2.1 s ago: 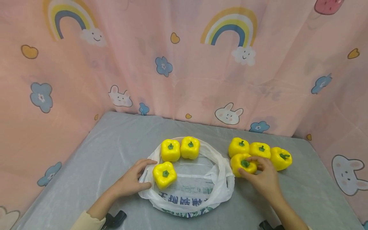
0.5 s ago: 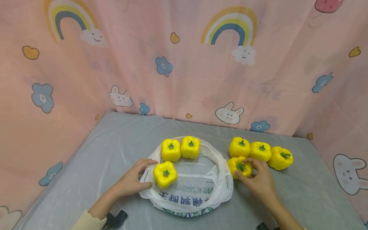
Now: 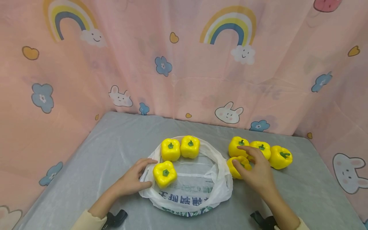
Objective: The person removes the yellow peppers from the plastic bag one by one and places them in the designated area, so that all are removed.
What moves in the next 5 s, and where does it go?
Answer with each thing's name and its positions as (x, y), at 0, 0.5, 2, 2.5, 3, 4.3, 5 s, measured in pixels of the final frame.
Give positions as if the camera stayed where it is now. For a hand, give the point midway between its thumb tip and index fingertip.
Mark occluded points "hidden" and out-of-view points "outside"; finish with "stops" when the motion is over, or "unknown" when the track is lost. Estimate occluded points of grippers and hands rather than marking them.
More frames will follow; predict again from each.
yellow bell pepper: (190, 147) (190, 147) (190, 146) (190, 147) (192, 146) (227, 148) (255, 152)
right hand: (240, 153) (219, 148) (195, 142) (195, 143) (197, 142) (233, 144) (260, 146)

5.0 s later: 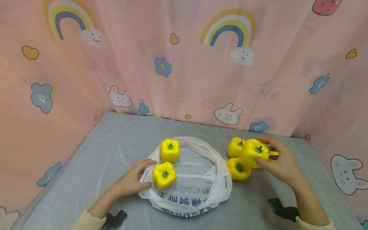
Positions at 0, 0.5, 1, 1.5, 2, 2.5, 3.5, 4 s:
yellow bell pepper: (255, 153) (264, 162) (264, 168) stops
right hand: (259, 148) (268, 157) (267, 163) (267, 165) (266, 167) (266, 166) (254, 156) (228, 156)

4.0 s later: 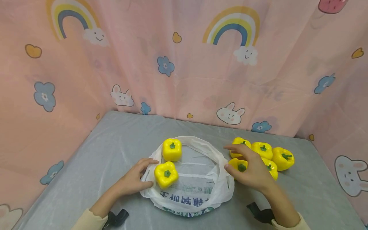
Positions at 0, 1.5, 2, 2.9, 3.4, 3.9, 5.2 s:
yellow bell pepper: (166, 174) (167, 175) (166, 175) (164, 175) (166, 173) (178, 168) (242, 157)
right hand: (230, 156) (171, 172) (167, 173) (162, 175) (166, 174) (176, 168) (241, 150)

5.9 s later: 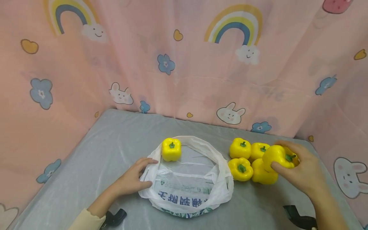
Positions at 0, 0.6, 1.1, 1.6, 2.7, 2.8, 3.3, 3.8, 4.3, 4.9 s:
yellow bell pepper: (279, 159) (295, 167) (290, 171) (288, 172) (287, 175) stops
right hand: (277, 151) (291, 160) (290, 163) (287, 164) (285, 166) (286, 165) (282, 162) (256, 154) (228, 145) (195, 143)

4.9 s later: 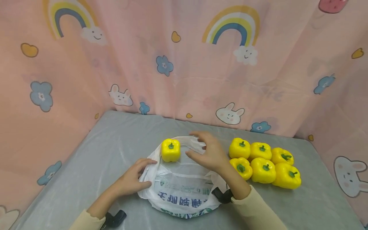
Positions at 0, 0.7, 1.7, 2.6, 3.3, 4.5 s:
yellow bell pepper: (171, 150) (171, 150) (171, 149) (188, 153) (217, 166) (244, 191)
right hand: (194, 143) (175, 146) (173, 147) (190, 150) (219, 163) (245, 186)

